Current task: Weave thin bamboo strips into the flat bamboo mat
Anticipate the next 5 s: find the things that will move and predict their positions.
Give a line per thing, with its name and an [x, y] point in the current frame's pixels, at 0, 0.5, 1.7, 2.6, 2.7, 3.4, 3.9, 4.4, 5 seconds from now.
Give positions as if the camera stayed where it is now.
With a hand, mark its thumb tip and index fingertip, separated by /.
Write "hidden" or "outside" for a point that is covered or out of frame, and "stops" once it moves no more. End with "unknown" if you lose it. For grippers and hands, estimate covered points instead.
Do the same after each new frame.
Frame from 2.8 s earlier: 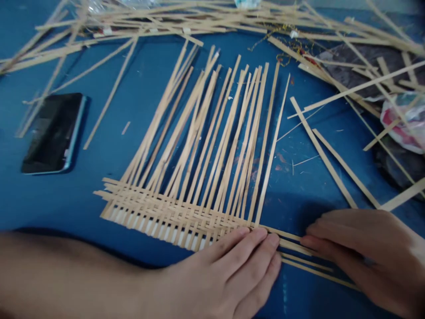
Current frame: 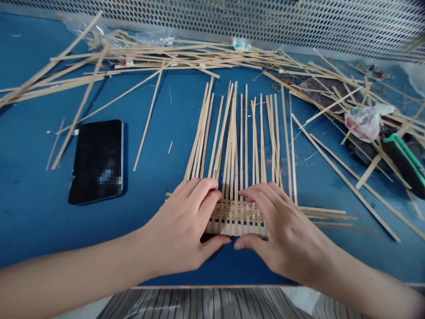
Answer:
thin bamboo strip: [244, 203] [244, 203] [244, 203] [244, 203] [244, 203] [222, 200] [221, 199] [246, 204] [245, 198]
left hand: [228, 237]/[221, 202] [170, 185]/[171, 188] [187, 257]/[197, 229] [187, 228]/[200, 216] [178, 206]/[187, 200] [168, 189]/[168, 199] [168, 192]/[173, 195] [151, 201]/[181, 200] [252, 199]/[259, 202]
right hand: [239, 232]/[241, 199] [280, 183]/[278, 174] [220, 241]/[220, 224] [221, 222]/[220, 216] [231, 208]/[223, 205] [221, 203]/[220, 202] [219, 203]/[221, 204] [255, 198]/[245, 190] [321, 203]/[321, 208]

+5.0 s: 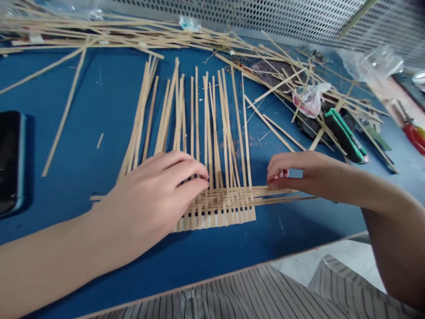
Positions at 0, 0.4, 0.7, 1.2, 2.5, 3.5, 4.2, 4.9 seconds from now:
thin bamboo strip: [211, 191] [228, 191] [238, 192] [238, 191] [236, 191] [207, 196] [202, 198] [201, 198]
left hand: [190, 188]/[206, 191] [246, 181]/[244, 189] [242, 178]/[240, 191] [238, 176]/[238, 191] [246, 189]/[250, 178] [247, 236]/[252, 211] [256, 244]/[255, 207] [257, 244]/[256, 208]

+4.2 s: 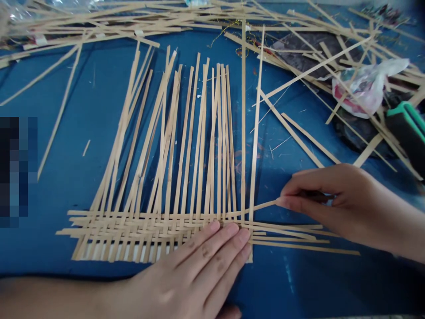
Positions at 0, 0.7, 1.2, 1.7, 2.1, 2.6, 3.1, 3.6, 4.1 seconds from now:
thin bamboo strip: [193, 216] [191, 216] [191, 217] [190, 217] [192, 217] [158, 215] [223, 212] stops
left hand: [246, 302]/[252, 248] [247, 304]/[252, 251] [244, 305]/[253, 250] [243, 305]/[251, 252] [242, 305]/[257, 259] [213, 269]/[238, 251] [213, 212]/[210, 222] [210, 205]/[208, 220] [199, 209]/[205, 221]
right hand: [278, 202]/[289, 213] [277, 194]/[280, 203] [274, 191]/[278, 199] [272, 182]/[272, 192] [260, 176]/[264, 182] [260, 172]/[261, 178] [284, 217]/[306, 227] [282, 208]/[296, 212] [273, 214]/[291, 218]

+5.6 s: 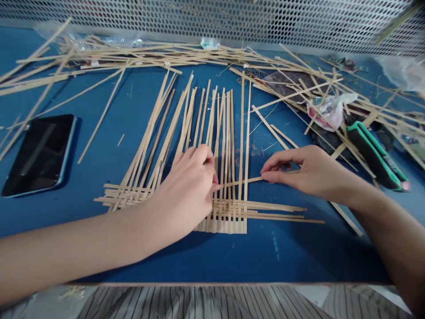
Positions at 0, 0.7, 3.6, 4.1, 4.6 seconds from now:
thin bamboo strip: [222, 185] [220, 190] hidden hidden [149, 171]
left hand: [216, 178]/[213, 190] [125, 174]/[142, 159] unknown
right hand: [259, 174]/[264, 179] [266, 175]/[274, 185] unknown

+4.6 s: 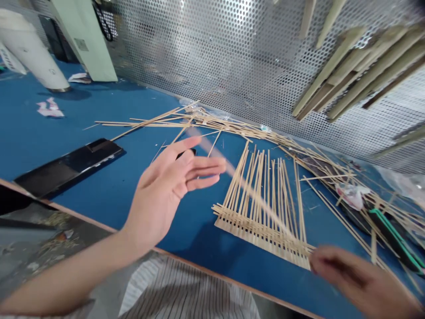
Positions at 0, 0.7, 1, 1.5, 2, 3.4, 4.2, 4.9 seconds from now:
thin bamboo strip: [256, 197] [339, 102] [321, 102] [269, 107] [259, 93] [257, 110] [269, 101] [276, 85]
left hand: [198, 156]/[207, 146] [284, 178]/[280, 186] [275, 180]/[275, 189] [269, 177]/[272, 186] [264, 169]/[272, 176] [258, 171]/[255, 175] [258, 174]/[257, 173] [256, 174]/[255, 180]
right hand: [310, 275]/[310, 277] [283, 157]/[279, 163] [280, 159]/[278, 164] [268, 169]/[263, 171] [266, 170]/[261, 169] [255, 176]/[254, 182] [255, 180]/[255, 192] [258, 178]/[258, 191]

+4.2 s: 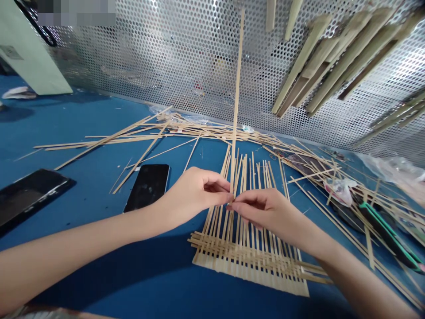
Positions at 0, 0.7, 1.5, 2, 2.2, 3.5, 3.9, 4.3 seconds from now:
thin bamboo strip: [236, 106] [242, 87] [264, 91] [228, 97] [219, 115] [211, 61] [175, 56] [180, 61]
left hand: [235, 198]/[234, 196] [233, 198]/[233, 204] [232, 211]/[232, 218] [231, 202]/[231, 210] [236, 200]/[229, 213] [232, 197]/[231, 217] [235, 192]/[237, 209] [235, 191]/[240, 206]
right hand: [233, 205]/[234, 219] [236, 201]/[238, 217] [240, 215]/[253, 227] [231, 194]/[232, 198] [230, 193]/[232, 197] [237, 199]/[231, 195] [238, 193]/[235, 191] [242, 196]/[232, 195]

